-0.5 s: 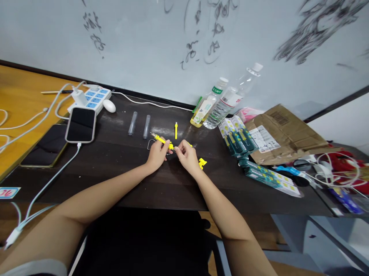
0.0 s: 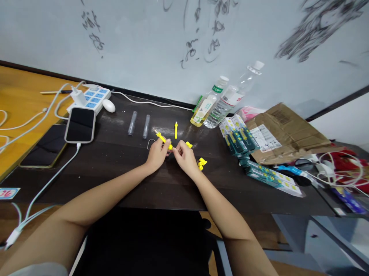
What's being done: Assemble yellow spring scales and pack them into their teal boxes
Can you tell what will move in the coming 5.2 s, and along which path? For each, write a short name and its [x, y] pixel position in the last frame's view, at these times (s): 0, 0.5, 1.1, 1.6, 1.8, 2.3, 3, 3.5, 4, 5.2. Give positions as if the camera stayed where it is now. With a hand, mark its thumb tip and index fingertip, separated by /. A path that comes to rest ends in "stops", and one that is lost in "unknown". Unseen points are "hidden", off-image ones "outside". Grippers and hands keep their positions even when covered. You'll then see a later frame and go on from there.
yellow scale rod with spring: [165, 141] [166, 141] [164, 143] [164, 142] [161, 140] [161, 139] [166, 149] [173, 153] [182, 145] [166, 156]
flat yellow slotted connector: hidden hidden hidden hidden hidden hidden [186, 160] [186, 160] [186, 160] [183, 151]
left hand: [171, 141]/[169, 145] [171, 141]/[169, 147] [169, 142]/[171, 147] [168, 142]/[171, 146] [167, 139]/[169, 143] [165, 132]/[164, 139] [173, 136]/[169, 151] [181, 145]/[176, 155] [183, 150]/[179, 157] [175, 143]/[175, 145]
right hand: [175, 149]/[180, 153] [175, 149]/[180, 153] [174, 150]/[179, 154] [173, 150]/[177, 156] [172, 150]/[174, 147] [171, 152]/[175, 155] [180, 143]/[176, 145] [181, 142]/[178, 144] [190, 136]/[186, 137] [184, 155]/[187, 153]

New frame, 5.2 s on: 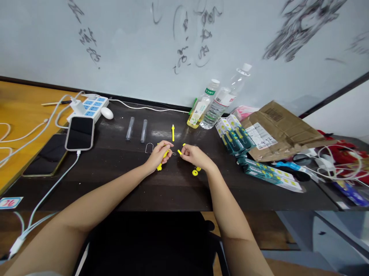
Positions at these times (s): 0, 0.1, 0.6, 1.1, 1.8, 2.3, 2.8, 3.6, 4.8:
flat yellow slotted connector: [180, 153] [183, 147] [179, 146] [176, 150] [176, 151] [175, 152] [172, 147] [171, 146] [177, 149]
right hand: [181, 156]/[184, 155] [182, 149]/[185, 148] [181, 145]/[183, 146] [177, 152]/[180, 150] [174, 152]/[175, 153] [173, 153]/[174, 155] [174, 148]/[173, 151] [175, 147]/[175, 148] [172, 150]/[174, 150]

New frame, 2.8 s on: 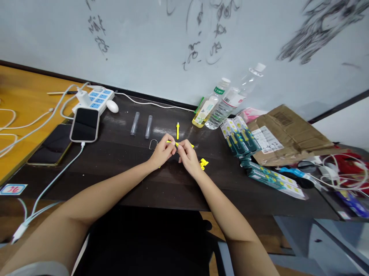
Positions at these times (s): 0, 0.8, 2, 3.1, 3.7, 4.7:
yellow scale rod with spring: [165, 155] [166, 153] [165, 161] [171, 159] [176, 156] [162, 167]
flat yellow slotted connector: [178, 145] [177, 144] [182, 147] [188, 142] [192, 143] hidden
left hand: [176, 142]/[173, 144] [177, 143]/[173, 145] [177, 143]/[173, 146] [180, 145]/[184, 152] [183, 155]/[187, 152] [173, 148]/[171, 151]
right hand: [179, 146]/[178, 149] [180, 145]/[181, 146] [177, 148]/[179, 148] [188, 143]/[190, 142] [195, 143]/[195, 140] [143, 118]/[146, 118]

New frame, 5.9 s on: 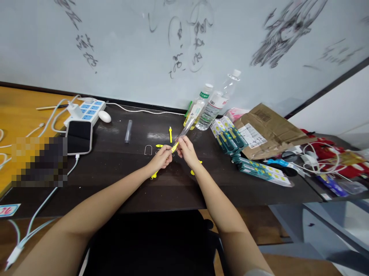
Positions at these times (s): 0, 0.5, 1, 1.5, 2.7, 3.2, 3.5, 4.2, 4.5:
yellow scale rod with spring: [162, 165] [160, 164] [158, 166] [176, 147] [184, 145] [182, 140] stops
flat yellow slotted connector: [175, 147] [172, 144] [170, 145] [193, 133] [203, 128] [195, 121] [196, 120] [204, 124] [200, 124]
clear plastic scale tube: [184, 133] [177, 138] [174, 142] [197, 131] [197, 133] [188, 130] stops
left hand: [172, 150]/[173, 152] [163, 141]/[169, 143] [155, 136]/[166, 144] [173, 146]/[175, 153] [178, 153]/[181, 154] [177, 150]/[175, 154] [175, 150]/[173, 151] [172, 151]/[171, 151] [172, 152]/[171, 152]
right hand: [179, 138]/[178, 142] [170, 146]/[168, 148] [162, 161]/[163, 152] [183, 141]/[190, 137] [189, 138]/[193, 135] [177, 145]/[178, 143] [175, 146]/[177, 143] [177, 143]/[179, 141] [176, 143]/[177, 143]

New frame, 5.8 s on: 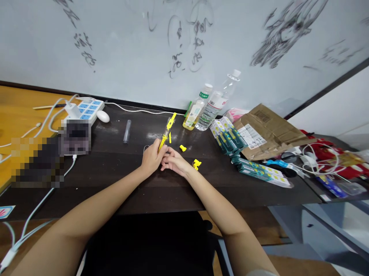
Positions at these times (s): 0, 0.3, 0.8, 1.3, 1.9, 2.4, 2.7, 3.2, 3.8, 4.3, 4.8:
yellow scale rod with spring: [161, 144] [159, 141] [166, 146] [165, 147] [172, 154] [172, 155] [171, 156] [171, 155] stops
flat yellow slotted connector: [171, 121] [165, 117] [178, 129] [178, 129] [190, 145] [191, 145] [190, 147] [189, 146] [187, 140] [188, 141] [189, 143]
clear plastic scale tube: [165, 135] [161, 132] [170, 139] [170, 140] [178, 151] [179, 151] [178, 152] [178, 151] [175, 147] [177, 147] [178, 149]
yellow plastic end cap: [183, 148] [183, 148] [183, 148] [183, 148] [183, 148] [183, 148] [183, 148] [183, 148] [183, 148] [200, 137] [202, 137]
left hand: [165, 146]/[161, 150] [161, 143]/[158, 147] [168, 150]/[164, 153] [169, 150]/[164, 153] [174, 158]/[172, 158] stops
right hand: [163, 161]/[165, 153] [165, 157]/[167, 151] [196, 165]/[193, 163] [194, 168]/[192, 168] [201, 139]/[200, 138] [199, 140]/[199, 140] [196, 142]/[196, 143] [194, 143]/[197, 143] [183, 151]/[185, 146] [202, 134]/[200, 134] [207, 132]/[201, 131]

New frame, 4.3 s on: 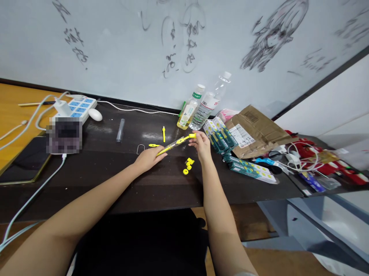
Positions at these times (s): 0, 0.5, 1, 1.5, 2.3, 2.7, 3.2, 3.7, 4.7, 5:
yellow plastic end cap: [193, 136] [194, 135] [190, 138] [187, 141] [187, 141] [188, 140] [187, 141] [184, 142] [186, 141] [186, 140]
right hand: [195, 133]/[193, 133] [199, 132]/[194, 131] [194, 133]/[191, 134] [190, 136]/[187, 137] stops

